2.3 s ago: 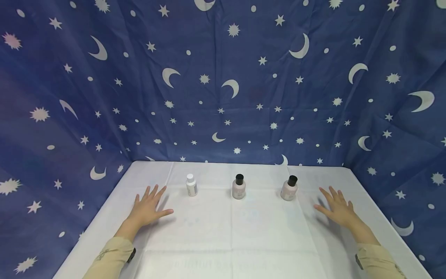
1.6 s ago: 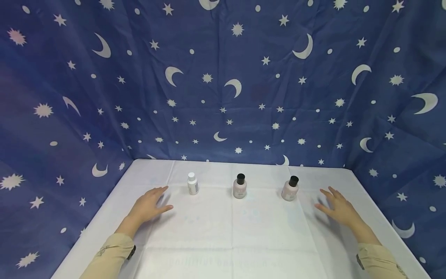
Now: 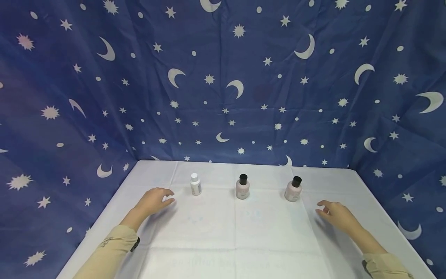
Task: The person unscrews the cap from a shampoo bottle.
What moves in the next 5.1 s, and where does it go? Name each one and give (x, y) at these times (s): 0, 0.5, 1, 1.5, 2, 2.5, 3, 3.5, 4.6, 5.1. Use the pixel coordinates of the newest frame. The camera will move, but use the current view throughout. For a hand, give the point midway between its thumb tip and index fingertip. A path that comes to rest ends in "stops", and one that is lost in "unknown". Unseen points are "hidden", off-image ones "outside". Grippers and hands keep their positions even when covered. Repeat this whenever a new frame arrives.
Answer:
left hand: (173, 197) (177, 193) (182, 187) (185, 180) (191, 177) (196, 173) (196, 175) stops
right hand: (317, 209) (301, 209) (276, 209) (256, 211) (241, 213) (227, 211) (218, 207) (209, 199) (198, 188) (194, 187)

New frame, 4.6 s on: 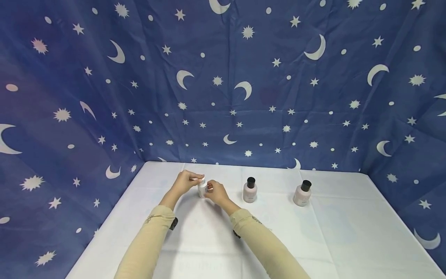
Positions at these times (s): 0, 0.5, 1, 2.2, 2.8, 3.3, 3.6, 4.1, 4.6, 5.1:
white shampoo bottle: (202, 189) (202, 189) (204, 193) (221, 206) (238, 204) (244, 206) (246, 217) (248, 226) (249, 209) (251, 199)
white bottle cap: (202, 180) (202, 181) (204, 185) (217, 194) (234, 191) (240, 187) (243, 196) (247, 201) (247, 191) (248, 184)
left hand: (202, 179) (202, 178) (204, 182) (216, 193) (233, 192) (240, 185) (245, 193) (248, 197) (249, 191) (252, 188)
right hand: (205, 190) (201, 188) (202, 192) (218, 206) (236, 202) (241, 201) (241, 213) (244, 219) (245, 204) (248, 194)

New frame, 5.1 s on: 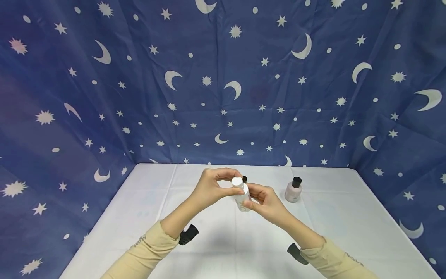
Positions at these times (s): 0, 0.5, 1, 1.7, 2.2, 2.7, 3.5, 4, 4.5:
left hand: (242, 186) (240, 180) (235, 173) (234, 182) (235, 183) (236, 174) (237, 181) (236, 182) (239, 185)

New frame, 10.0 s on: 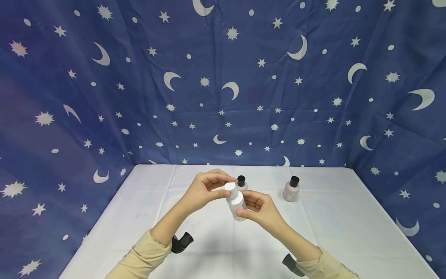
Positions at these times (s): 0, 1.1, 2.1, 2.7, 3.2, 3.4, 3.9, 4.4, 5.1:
white shampoo bottle: (237, 206) (234, 209) (234, 205) (235, 203) (237, 202) (237, 202) (237, 205) (232, 204) (221, 203)
white bottle cap: (231, 189) (228, 190) (221, 187) (218, 186) (214, 190) (212, 193) (206, 197) (200, 204) (192, 210)
left hand: (233, 187) (230, 188) (220, 187) (215, 189) (216, 193) (214, 197) (208, 201) (201, 204) (194, 211)
right hand: (235, 203) (232, 205) (231, 203) (233, 200) (235, 200) (234, 201) (234, 204) (230, 203) (219, 202)

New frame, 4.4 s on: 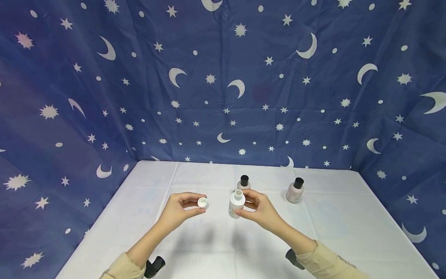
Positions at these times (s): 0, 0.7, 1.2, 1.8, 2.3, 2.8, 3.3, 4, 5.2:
white shampoo bottle: (236, 204) (224, 203) (214, 203) (205, 195) (199, 186) (198, 186) stops
white bottle cap: (203, 203) (195, 209) (192, 213) (188, 217) (190, 222) (190, 224) (191, 228) stops
left hand: (204, 204) (197, 210) (195, 213) (190, 217) (192, 223) (192, 226) (192, 229) stops
right hand: (234, 203) (222, 202) (212, 201) (203, 193) (197, 184) (196, 184) (195, 185) (195, 186) (204, 192)

